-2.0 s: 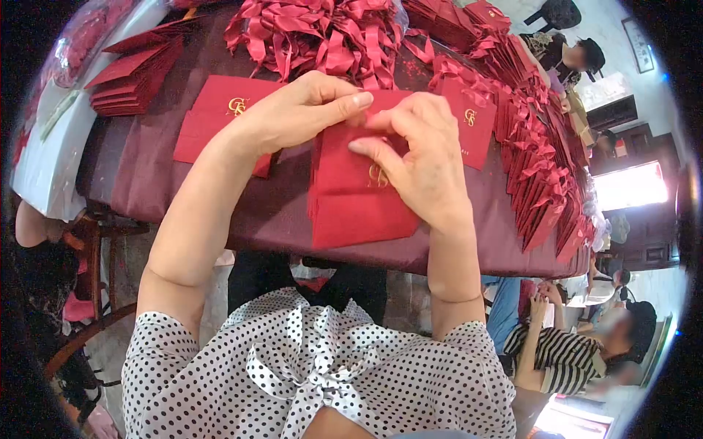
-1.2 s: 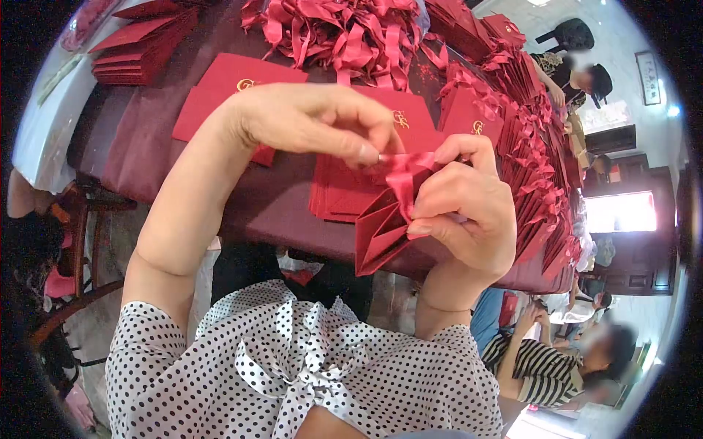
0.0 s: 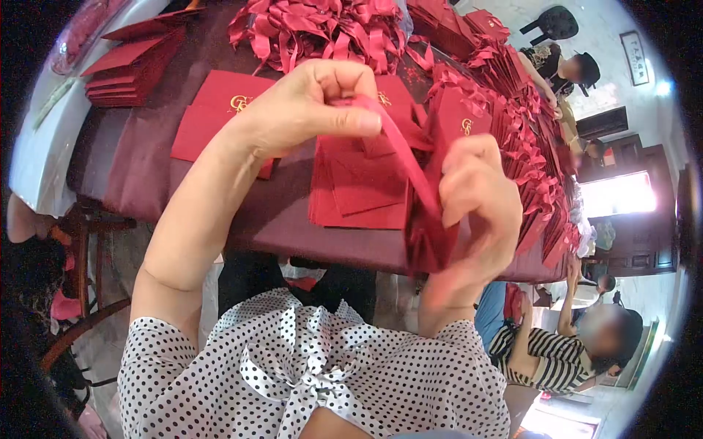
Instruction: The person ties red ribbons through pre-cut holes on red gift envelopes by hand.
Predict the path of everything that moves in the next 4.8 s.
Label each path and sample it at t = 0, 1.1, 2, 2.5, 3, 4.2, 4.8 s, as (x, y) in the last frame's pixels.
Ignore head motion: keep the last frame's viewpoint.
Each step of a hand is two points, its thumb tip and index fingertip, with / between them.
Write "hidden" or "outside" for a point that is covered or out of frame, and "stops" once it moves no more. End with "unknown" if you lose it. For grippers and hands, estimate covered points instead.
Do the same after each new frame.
red paper gift bag with gold logo: (431, 209) (409, 145) (332, 122) (345, 154) (351, 161) (357, 166) (351, 170)
red satin ribbon: (404, 154) (391, 61) hidden hidden hidden hidden hidden
red satin ribbon: hidden hidden (388, 46) (410, 82) (433, 116) (391, 102) (378, 114)
left hand: (384, 123)/(362, 116) (393, 118)/(393, 92) (329, 48)/(327, 53) (342, 88)/(336, 92) (350, 104)/(355, 100) (367, 123)/(362, 113) (357, 115)/(355, 106)
right hand: (422, 306)/(460, 218) (452, 103)/(448, 90) (391, 43)/(383, 35) (412, 86)/(405, 83) (435, 109)/(440, 83) (398, 120)/(400, 111) (381, 123)/(391, 120)

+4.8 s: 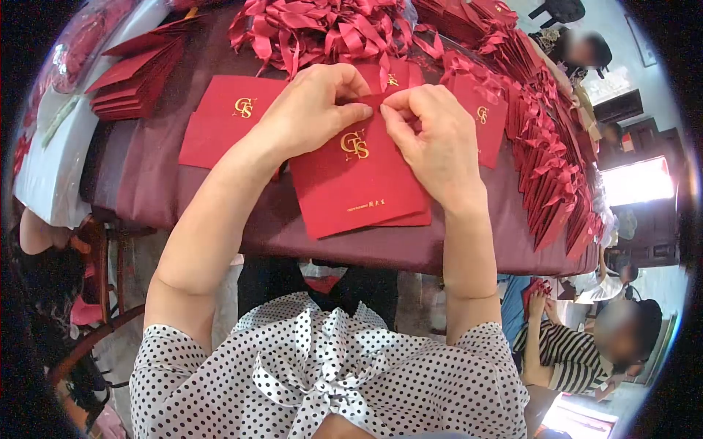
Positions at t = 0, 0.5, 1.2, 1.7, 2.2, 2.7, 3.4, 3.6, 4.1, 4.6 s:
red paper gift bag with gold logo: (360, 167) (364, 162) (374, 158) (369, 171) (364, 202) (376, 188) (381, 191) (378, 185) (404, 182) (378, 140)
red satin ribbon: (383, 105) (380, 95) (393, 93) (374, 105) (382, 118) (384, 114) (374, 99) (365, 90) (398, 104) (442, 88)
left hand: (363, 108)/(361, 99) (367, 98)/(364, 97) (371, 94)/(369, 92) (367, 104)/(362, 93) (372, 124)/(381, 121) (367, 118)/(366, 110) (332, 72)/(327, 69) (323, 63)/(322, 61) (387, 124)/(372, 115) (356, 66)/(348, 80)
right hand: (388, 114)/(398, 111) (387, 103)/(395, 100) (404, 99)/(415, 96) (384, 109)/(390, 108) (386, 135)/(395, 113) (385, 132)/(400, 105) (397, 137)/(423, 122) (387, 134)/(411, 116) (406, 115)/(430, 94) (477, 99)/(483, 82)

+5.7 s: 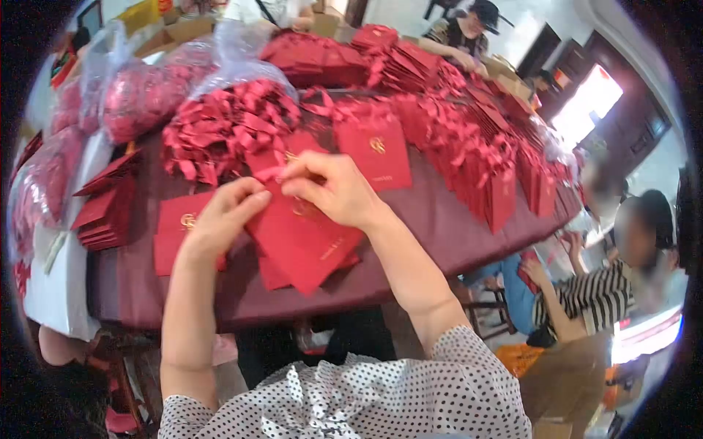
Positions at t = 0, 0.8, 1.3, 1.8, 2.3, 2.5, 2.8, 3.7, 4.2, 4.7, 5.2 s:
red paper gift bag with gold logo: (304, 228) (286, 229) (293, 229) (302, 237) (289, 255) (290, 261) (300, 262) (386, 289) (340, 303) (333, 266) (358, 246)
red satin ribbon: hidden hidden hidden hidden hidden hidden hidden hidden hidden (332, 204) (355, 209)
red satin ribbon: (272, 173) (259, 173) (272, 178) (272, 176) (272, 187) (271, 186) (274, 209) (300, 219) (319, 226) (312, 253) (341, 282)
left hand: (267, 194)/(267, 198) (249, 170)/(254, 182) (256, 177)/(265, 183) (266, 192)/(264, 190) (267, 202)/(265, 202) (271, 211)/(261, 216) (267, 235)/(269, 231) (302, 239)/(319, 224) (317, 269)/(313, 263) (247, 221)/(240, 224) (311, 248)/(308, 247)
right hand: (287, 187)/(286, 178) (279, 184)/(268, 176) (278, 197)/(280, 194) (280, 202)/(282, 197) (276, 217)/(275, 192) (283, 228)/(289, 208) (285, 247)/(290, 226) (348, 289)/(344, 256) (336, 289)/(335, 266) (360, 289)/(373, 265) (371, 297)/(374, 271)

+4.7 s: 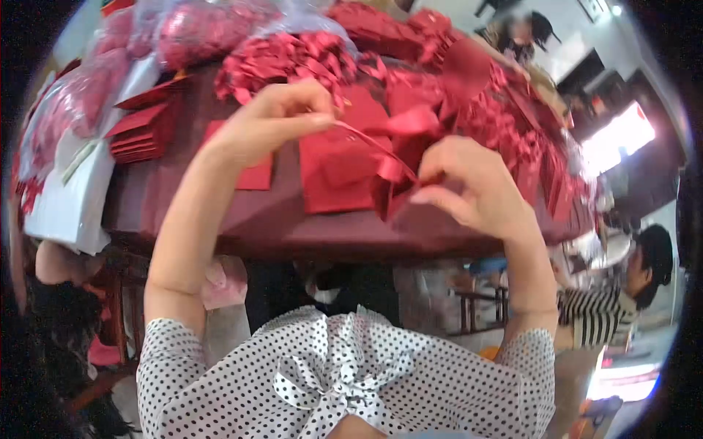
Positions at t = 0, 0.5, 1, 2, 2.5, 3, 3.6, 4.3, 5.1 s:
red paper gift bag with gold logo: (404, 170) (419, 164) (410, 172) (437, 180) (427, 116) (426, 130) (427, 137) stops
red paper gift bag with gold logo: (351, 114) (351, 114) (351, 114) (351, 114) (351, 114) (351, 114) (326, 136) (328, 144) (330, 162)
flat folded red paper gift bag: (343, 160) (343, 160) (343, 160) (343, 160) (343, 160) (348, 147) (345, 163) (353, 181) (363, 201)
red satin ribbon: (411, 121) (425, 133) (415, 138) (451, 116) hidden hidden hidden hidden hidden
red satin ribbon: (384, 159) (400, 194) (397, 203) (430, 150) hidden hidden hidden hidden hidden
red satin ribbon: hidden hidden hidden hidden hidden hidden hidden (347, 84) (348, 121)
left hand: (328, 124)/(319, 127) (381, 158)/(375, 159) (383, 146)/(383, 152) (345, 89)/(362, 73) (336, 116)/(338, 118) (347, 182)/(344, 141) (314, 101)/(309, 97) (321, 140)/(310, 114) (323, 124)/(320, 122)
right hand: (420, 199)/(435, 179) (423, 214)/(432, 188) (414, 216)/(427, 192) (447, 172)/(471, 159) (440, 86)/(454, 84) (415, 120)/(428, 107) (330, 143)/(336, 127) (351, 72)/(349, 71) (344, 119)/(343, 115)

